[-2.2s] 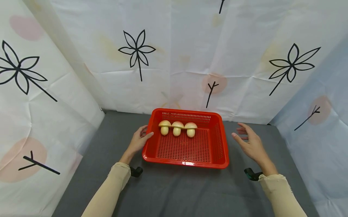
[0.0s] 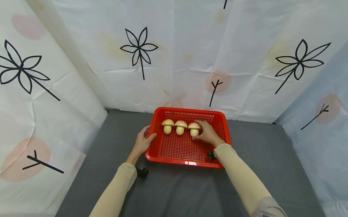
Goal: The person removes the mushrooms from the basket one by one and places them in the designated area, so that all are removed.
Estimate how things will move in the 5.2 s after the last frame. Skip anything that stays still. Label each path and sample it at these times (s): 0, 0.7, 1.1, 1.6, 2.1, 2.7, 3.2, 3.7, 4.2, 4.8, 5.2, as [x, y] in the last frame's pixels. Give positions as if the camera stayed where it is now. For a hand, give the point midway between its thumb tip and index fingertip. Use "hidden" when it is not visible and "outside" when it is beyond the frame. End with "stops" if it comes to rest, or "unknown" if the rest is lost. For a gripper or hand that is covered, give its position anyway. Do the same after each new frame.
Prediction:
cream toy mushroom: [195, 128] [194, 127] [197, 122] [210, 118] [232, 118] [243, 132] [241, 137] stops
right hand: [192, 130] [192, 128] [194, 123] [208, 119] [231, 119] [242, 133] [240, 138] [240, 138] [240, 137] [241, 131] [236, 124]

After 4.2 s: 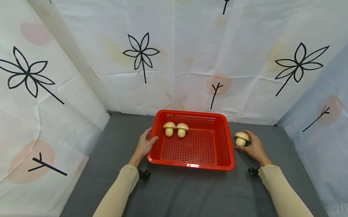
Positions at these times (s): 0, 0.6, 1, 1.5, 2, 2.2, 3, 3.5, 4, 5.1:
cream toy mushroom: [182, 130] [182, 130] [182, 130] [182, 130] [182, 130] [182, 130] [182, 130] [181, 130] [181, 130] [193, 125]
right hand: [241, 139] [242, 133] [237, 126] [217, 121] [199, 122] [193, 124] [180, 129] [178, 131] [178, 131] [191, 126]

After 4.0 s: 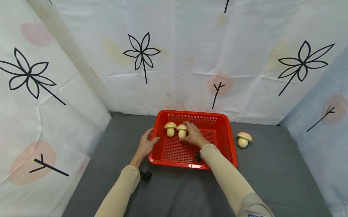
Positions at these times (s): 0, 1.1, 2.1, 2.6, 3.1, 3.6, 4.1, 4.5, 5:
cream toy mushroom: [182, 130] [194, 125] [220, 125] [239, 126] [257, 131] [261, 139] [260, 141] stops
right hand: [180, 131] [192, 127] [219, 125] [239, 126] [256, 131] [261, 139] [261, 141] stops

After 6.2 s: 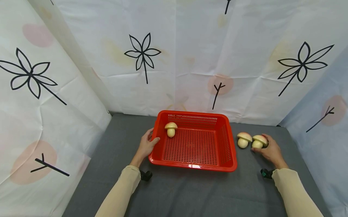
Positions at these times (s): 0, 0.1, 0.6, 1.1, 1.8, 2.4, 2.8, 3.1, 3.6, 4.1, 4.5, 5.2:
right hand: [259, 142] [259, 142] [259, 141] [261, 141] [260, 141] [260, 134] [253, 131] [244, 127] [226, 121] [205, 123] [194, 125] [179, 127]

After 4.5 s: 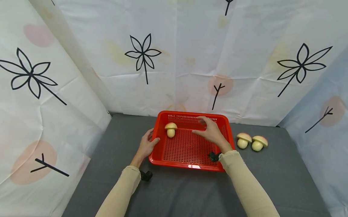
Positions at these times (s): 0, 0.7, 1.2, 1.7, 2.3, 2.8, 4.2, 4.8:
cream toy mushroom: [171, 129] [171, 129] [171, 129] [170, 129] [170, 131] [170, 129] [176, 124] [187, 123]
right hand: [194, 125] [179, 127] [172, 129] [169, 129] [167, 131] [168, 130] [175, 125] [185, 125]

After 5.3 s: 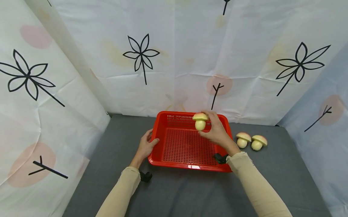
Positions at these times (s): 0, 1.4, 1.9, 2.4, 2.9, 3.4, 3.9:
cream toy mushroom: [201, 121] [247, 124] [263, 128] [278, 137] [277, 144] [274, 144] [273, 144]
right hand: [199, 122] [247, 125] [263, 130] [279, 138] [279, 145] stops

